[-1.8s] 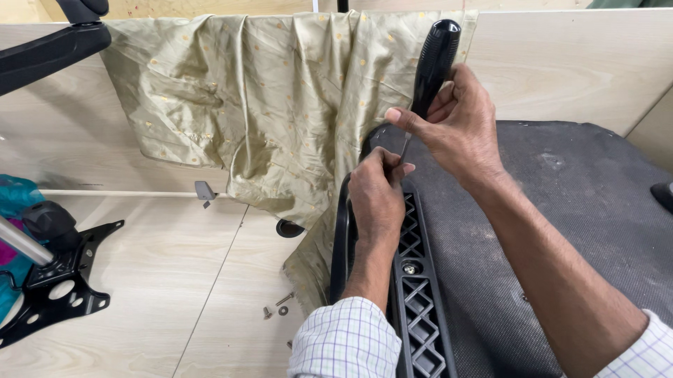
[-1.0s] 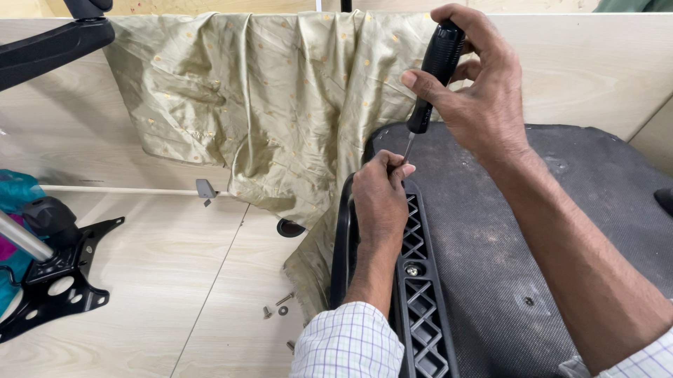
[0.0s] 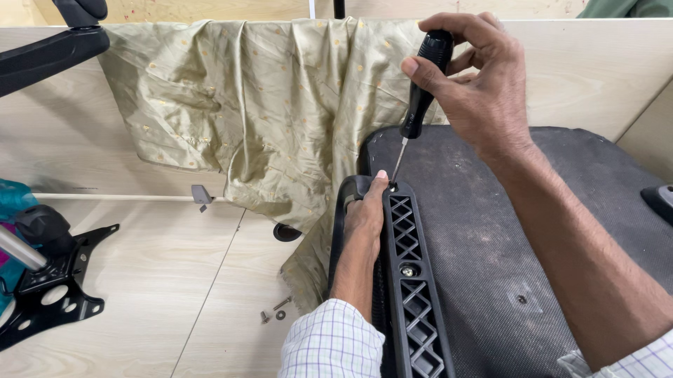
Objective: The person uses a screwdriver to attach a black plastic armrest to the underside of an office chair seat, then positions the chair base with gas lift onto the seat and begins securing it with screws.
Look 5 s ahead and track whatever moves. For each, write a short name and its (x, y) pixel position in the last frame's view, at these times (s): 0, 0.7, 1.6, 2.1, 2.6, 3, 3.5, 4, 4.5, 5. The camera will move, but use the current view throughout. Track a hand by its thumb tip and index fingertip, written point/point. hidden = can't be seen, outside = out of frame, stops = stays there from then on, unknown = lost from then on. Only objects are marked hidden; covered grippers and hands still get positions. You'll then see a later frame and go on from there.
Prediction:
black-handled screwdriver: (419, 107) (413, 107) (415, 105) (407, 107) (410, 108) (420, 108) (418, 110) (405, 109) (401, 100) (414, 111)
right hand: (406, 66)/(425, 29) (427, 56)/(426, 22) (436, 29)/(440, 36) (422, 67)/(407, 27) (390, 64)/(428, 30) (409, 66)/(424, 46) (416, 16)/(445, 61) (401, 26)/(409, 50) (422, 16)/(407, 59) (425, 20)/(427, 58)

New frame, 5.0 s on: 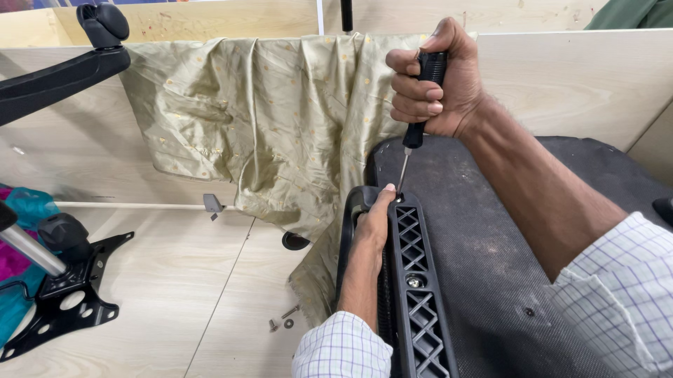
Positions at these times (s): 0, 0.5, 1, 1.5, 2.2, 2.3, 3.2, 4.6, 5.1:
black-handled screwdriver: (417, 123) (416, 127) (424, 126) (424, 120) (414, 124) (410, 127) (388, 189) (186, 264) (175, 269)
wheeled chair base with gas lift and mounting plate: (10, 232) (10, 232) (10, 232) (10, 232) (10, 232) (10, 232) (10, 232) outside outside
silver armrest screw: (400, 198) (399, 198) (398, 199) (398, 199) (400, 200) (401, 200) hidden (446, 190) (446, 190)
left hand: (392, 186)/(388, 209) (391, 187)/(385, 213) (391, 187)/(390, 210) (392, 188)/(402, 204) (393, 189)/(374, 218) (393, 189)/(379, 219) (320, 237)/(310, 245) (35, 202)/outside (32, 205)/outside
right hand: (427, 38)/(430, 73) (430, 38)/(422, 70) (442, 34)/(434, 54) (434, 50)/(436, 63) (421, 45)/(424, 52) (425, 41)/(428, 53) (395, 85)/(384, 98) (133, 198)/(158, 186) (107, 220)/(155, 194)

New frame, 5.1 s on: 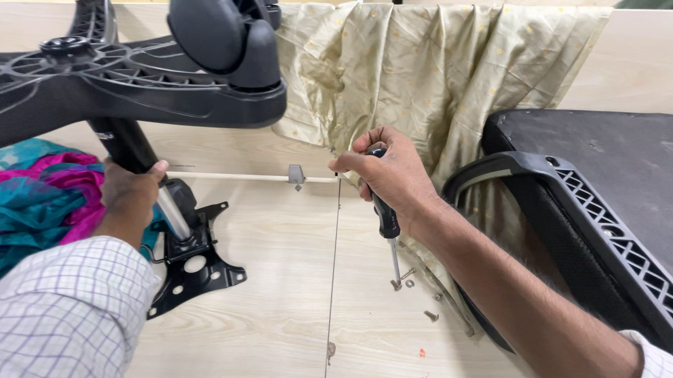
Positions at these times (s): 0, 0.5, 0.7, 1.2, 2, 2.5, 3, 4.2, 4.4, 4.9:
black-handled screwdriver: (387, 215) (350, 202) (364, 198) (390, 196) (649, 90) outside hidden hidden outside outside
wheeled chair base with gas lift and mounting plate: (130, 149) (142, 155) (155, 161) (160, 161) (328, 63) outside outside outside outside outside
left hand: (165, 169)/(120, 161) (199, 174)/(156, 167) (222, 184)/(176, 170) (233, 175)/(212, 172) (320, 107)/(297, 101) (559, 28)/(531, 32) outside outside outside outside
right hand: (331, 168)/(355, 147) (253, 153)/(291, 109) (286, 138)/(309, 127) (336, 130)/(345, 103) outside outside (657, 181)/(641, 155) outside outside outside

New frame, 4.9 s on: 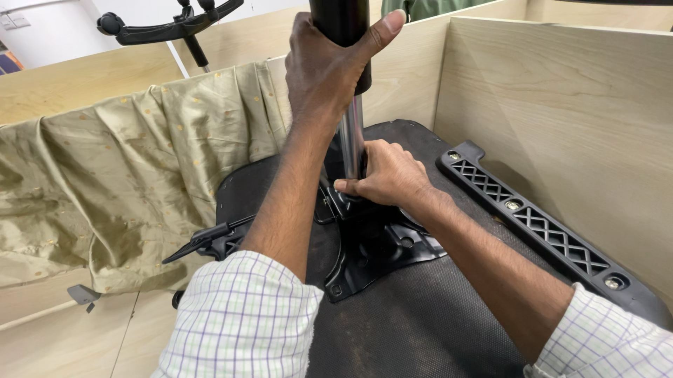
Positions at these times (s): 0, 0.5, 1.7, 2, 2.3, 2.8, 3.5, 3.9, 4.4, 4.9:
black-handled screwdriver: (485, 269) (485, 269) (485, 269) (485, 269) (485, 269) (485, 269) (485, 269) (485, 269) (510, 263) (506, 256)
wheeled chair base with gas lift and mounting plate: (342, 26) (358, 65) (366, 71) (365, 73) (361, 74) (360, 70) (358, 68) (362, 69) (361, 72) (363, 74)
left hand: (396, 28)/(350, 39) (322, 249)/(273, 231) (355, 263)/(300, 234) (360, 271)/(310, 239) (357, 279)/(319, 242) (351, 274)/(336, 257) (348, 270)/(339, 256) (351, 268)/(339, 261) (341, 267)/(340, 253) (357, 261)/(342, 253)
right hand: (339, 189)/(356, 173) (337, 187)/(358, 168) (349, 201)/(368, 158) (355, 257)/(373, 204) (359, 263)/(374, 234) (367, 241)/(383, 174) (368, 240)/(382, 174) (369, 243)/(385, 175) (414, 201)/(421, 192) (423, 214)/(433, 223)

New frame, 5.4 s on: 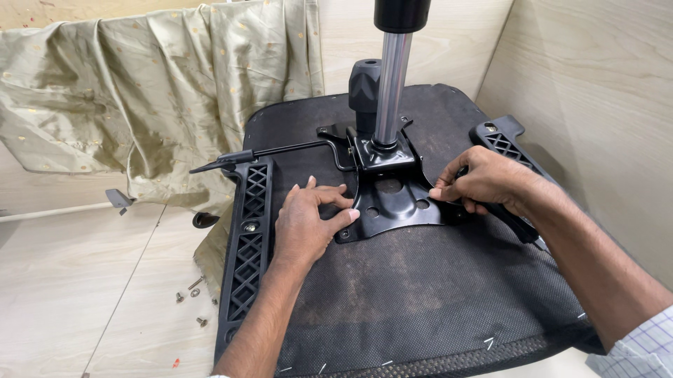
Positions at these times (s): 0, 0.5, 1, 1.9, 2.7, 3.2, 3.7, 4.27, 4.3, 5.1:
black-handled screwdriver: (511, 220) (512, 224) (419, 277) outside (121, 364) (114, 349) (122, 328) (139, 275) (159, 267) (283, 179)
long silver screw: (196, 282) (196, 282) (196, 282) (196, 282) (196, 282) (196, 282) (196, 282) (191, 276) (187, 274) (310, 192)
left hand: (357, 217)/(351, 208) (358, 218)/(350, 205) (213, 250)/(211, 238) (220, 284)/(223, 265) (248, 301)/(239, 269) (174, 294)/(177, 279) (193, 282)/(186, 276) (188, 279)/(185, 282) (185, 277)/(183, 280) (319, 199)/(316, 196)
right hand: (435, 196)/(442, 197) (434, 196)/(443, 199) (359, 199)/(390, 191) (261, 261)/(293, 235) (232, 264)/(263, 240) (224, 264)/(254, 238) (223, 259)/(253, 238) (263, 203)/(299, 186) (273, 195)/(307, 175) (351, 116)/(379, 64)

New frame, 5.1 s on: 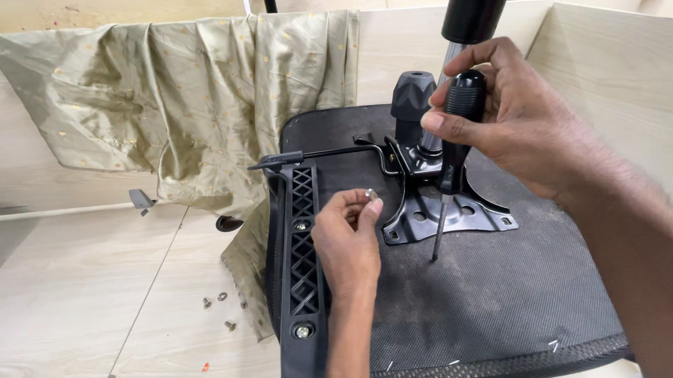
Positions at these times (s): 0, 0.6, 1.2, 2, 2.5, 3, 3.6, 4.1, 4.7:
black-handled screwdriver: (453, 165) (439, 152) (461, 98) (441, 103) (429, 109) (423, 114) (418, 118) (414, 115) (435, 119)
long silver screw: (371, 194) (392, 212) (395, 216) (395, 221) (396, 220) (395, 228) stops
left hand: (377, 202)/(372, 199) (399, 224)/(392, 220) (392, 220)/(391, 211) (395, 226)/(395, 215) (399, 224)/(396, 215) (396, 227)/(393, 216) (404, 227)/(396, 220) (399, 224)/(396, 218) (409, 234)/(402, 215)
right hand: (430, 120)/(456, 72) (431, 158)/(431, 57) (455, 109)/outside (432, 109)/outside (420, 114)/outside (412, 122)/(437, 10) (400, 122)/(425, 26) (422, 107)/(434, 25) (413, 106)/(437, 29)

